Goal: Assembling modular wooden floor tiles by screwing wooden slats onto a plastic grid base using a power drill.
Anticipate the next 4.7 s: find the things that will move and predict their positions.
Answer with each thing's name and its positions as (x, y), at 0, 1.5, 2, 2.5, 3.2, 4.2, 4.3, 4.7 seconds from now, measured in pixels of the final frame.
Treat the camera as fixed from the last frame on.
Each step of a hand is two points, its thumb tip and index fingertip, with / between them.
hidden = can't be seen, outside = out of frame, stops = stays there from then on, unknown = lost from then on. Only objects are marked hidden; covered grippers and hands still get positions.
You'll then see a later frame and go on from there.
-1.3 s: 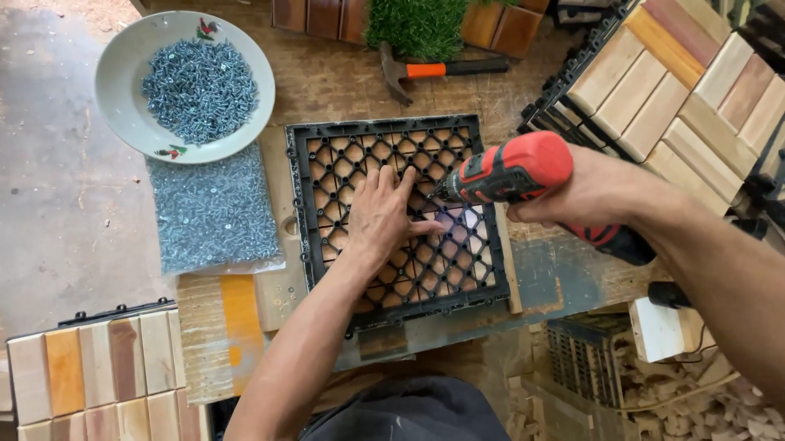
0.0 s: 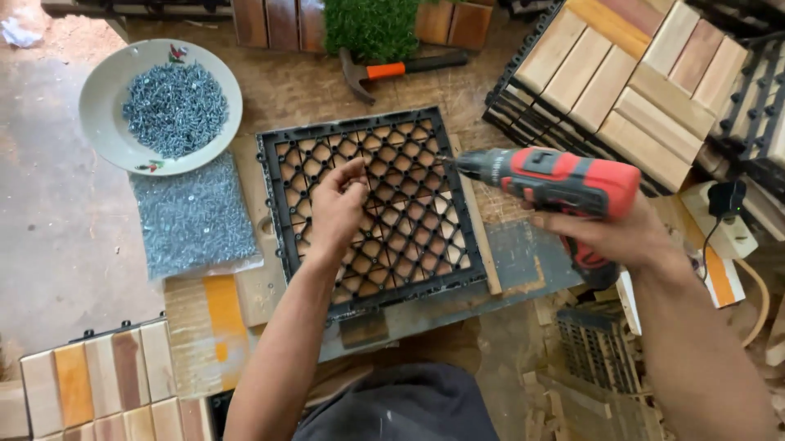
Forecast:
red and black cordless drill: (567, 186) (558, 234) (529, 161) (533, 154) (539, 160) (510, 154) (509, 152) (475, 150)
small silver screw: (440, 159) (449, 184) (441, 175) (442, 170) (447, 174) hidden hidden hidden
left hand: (361, 188)/(362, 159) (404, 188)/(395, 175) (456, 220)/(402, 157) (457, 219)/(401, 157) (450, 183)/(446, 179) (449, 180)/(448, 174) (453, 186)/(447, 163) (467, 204)/(434, 138)
right hand: (530, 226)/(530, 192) (538, 261)/(540, 186) (522, 199)/(519, 188) (521, 192)/(519, 178) (525, 200)/(522, 186) (511, 193)/(518, 185) (509, 193)/(506, 179) (480, 199)/(492, 173)

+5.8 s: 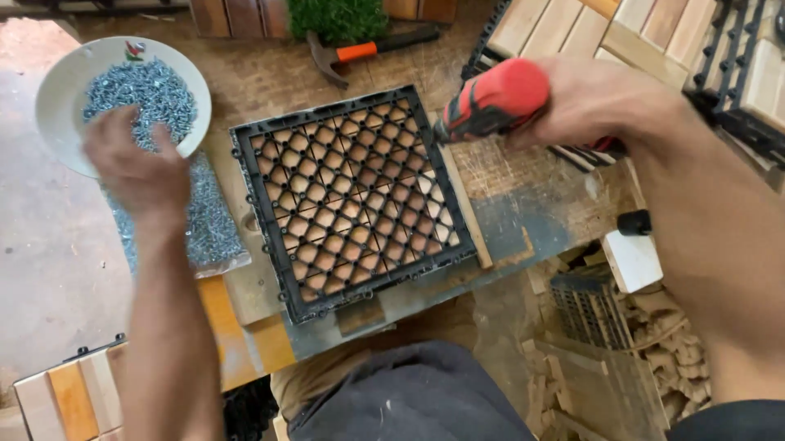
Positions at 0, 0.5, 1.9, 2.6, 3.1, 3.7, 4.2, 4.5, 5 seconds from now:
red and black cordless drill: (499, 103) (540, 161) (455, 182) (462, 192) (502, 209) (526, 229) (546, 160) (516, 118) (452, 104)
small silver screw: hidden hidden hidden hidden (369, 154) (415, 175) (428, 133) (407, 125) (352, 133)
left hand: (158, 121)/(136, 111) (147, 128)/(142, 130) (170, 147)/(151, 137) (112, 127)/(115, 114) (350, 152)/(350, 141) (403, 160)/(408, 167) (396, 148)/(375, 124) (422, 179)/(358, 114) (373, 183)/(292, 124)
right hand: (516, 151)/(497, 116) (508, 199)/(504, 176) (442, 211)/(445, 207) (439, 224)/(433, 203) (468, 233)/(473, 224) (503, 237)/(504, 184) (520, 197)/(516, 166) (500, 154)/(490, 139) (445, 142)/(413, 99)

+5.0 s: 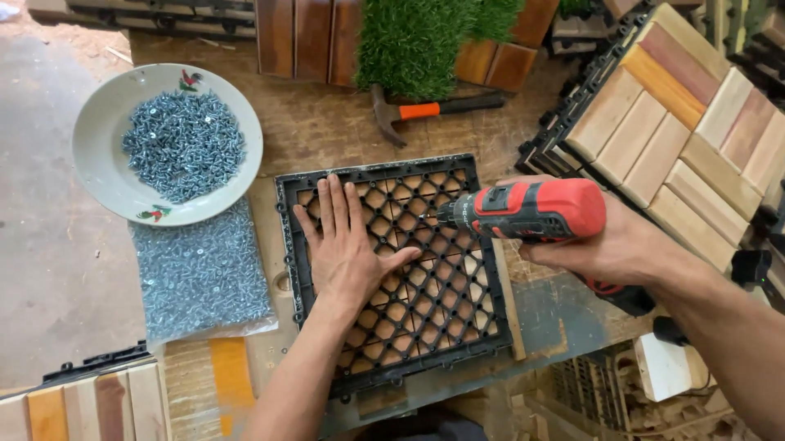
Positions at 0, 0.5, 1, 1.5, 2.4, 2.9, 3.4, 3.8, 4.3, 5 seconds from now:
red and black cordless drill: (540, 213) (504, 202) (482, 212) (561, 274) (616, 380) (628, 402) (617, 330) (572, 293) (555, 284) (550, 291)
small silver screw: hidden hidden hidden hidden (454, 274) (481, 293) (482, 283) (466, 274) hidden hidden
left hand: (420, 253)/(348, 180) (421, 252)/(351, 181) (291, 182)/(281, 173) (190, 162)/(191, 158) (440, 272)/(458, 267) (470, 283)/(479, 290) (458, 300)/(401, 229) (457, 302)/(398, 228) (457, 301)/(400, 228) (232, 182)/(198, 167)
right hand: (526, 253)/(494, 194) (504, 245)/(460, 191) (507, 239)/(441, 192) (542, 310)/(524, 232) (574, 395)/(585, 322) (589, 415)/(606, 349) (595, 368)/(577, 282) (571, 329)/(529, 261) (572, 311)/(511, 255) (583, 327)/(507, 261)

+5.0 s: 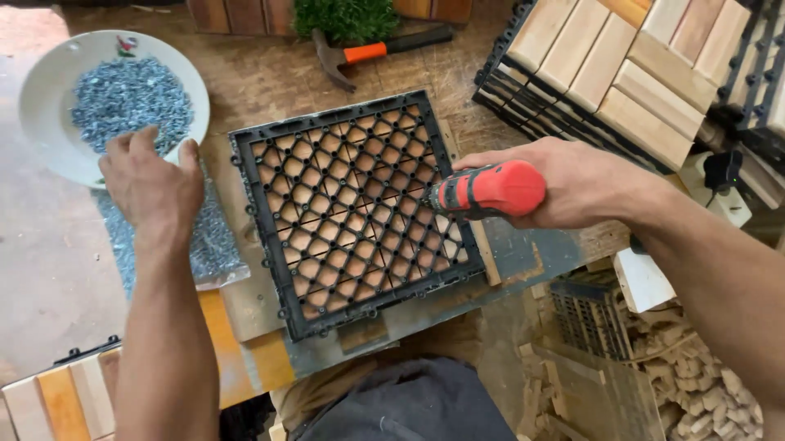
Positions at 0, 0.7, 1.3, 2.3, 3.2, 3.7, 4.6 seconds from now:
red and black cordless drill: (493, 191) (541, 245) (487, 243) (541, 255) (471, 229) (461, 239) (469, 199)
left hand: (186, 141)/(151, 130) (158, 132)/(151, 131) (263, 190)/(269, 187) (363, 218)/(345, 189) (404, 256)/(342, 184) (403, 258)/(343, 185) (147, 136)/(146, 146)
right hand: (525, 218)/(452, 172) (517, 278)/(509, 204) (458, 274)/(457, 205) (524, 291)/(503, 207) (472, 254)/(431, 205) (487, 249)/(409, 205) (459, 239)/(433, 172)

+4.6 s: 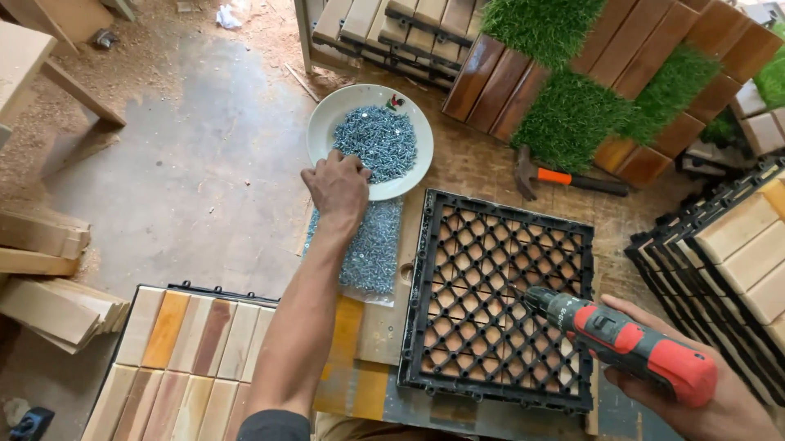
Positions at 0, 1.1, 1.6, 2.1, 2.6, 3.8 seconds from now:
red and black cordless drill: (635, 347) (658, 435) outside outside outside (595, 332)
small silver screw: hidden (512, 309) (511, 358) (501, 332) (466, 347) hidden
left hand: (370, 166)/(362, 172) (500, 299)/(505, 305) (509, 348)/(511, 355) (494, 323)/(508, 329) (460, 338)/(474, 342) (373, 163)/(355, 135)
right hand: (610, 377)/(604, 306) (606, 434)/(628, 368) outside/(636, 418) outside/(606, 384) outside/(562, 396) (614, 365)/(606, 310)

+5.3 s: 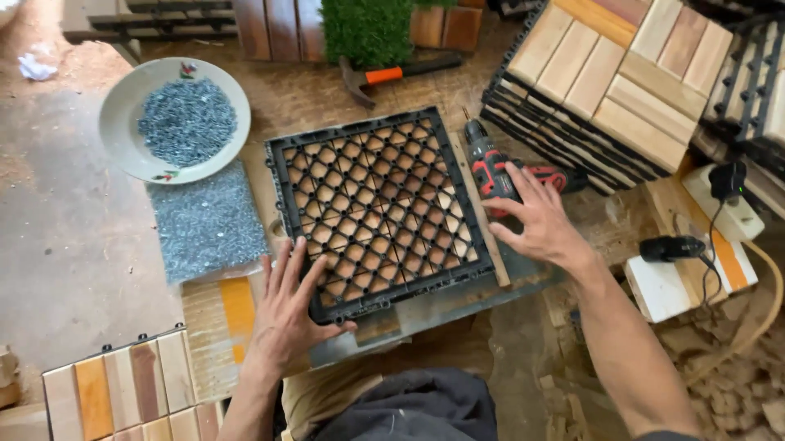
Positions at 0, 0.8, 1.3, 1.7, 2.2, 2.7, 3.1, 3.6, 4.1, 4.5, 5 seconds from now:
black plastic grid tile with wooden slats in a frame: (379, 212) (374, 214) (375, 211) (373, 209) (376, 210) (379, 213) (382, 238) (388, 224) (385, 152) (363, 65) (361, 63)
left hand: (354, 326)/(325, 254) (350, 311)/(318, 270) (349, 311)/(326, 280) (348, 322)/(319, 276) (347, 318)/(286, 261) (347, 319)/(323, 276) (348, 342)/(326, 300) (347, 339)/(314, 280) (292, 179)/(234, 128) (264, 81)/(207, 61) (261, 65)/(218, 59)
right hand: (490, 228)/(483, 206) (434, 292)/(437, 254) (432, 301)/(420, 252) (427, 301)/(415, 249) (425, 291)/(417, 251) (428, 293)/(418, 255) (434, 332)/(423, 278) (459, 276)/(438, 259) (471, 149)/(504, 77) (442, 80)/(485, 39) (443, 69)/(470, 58)

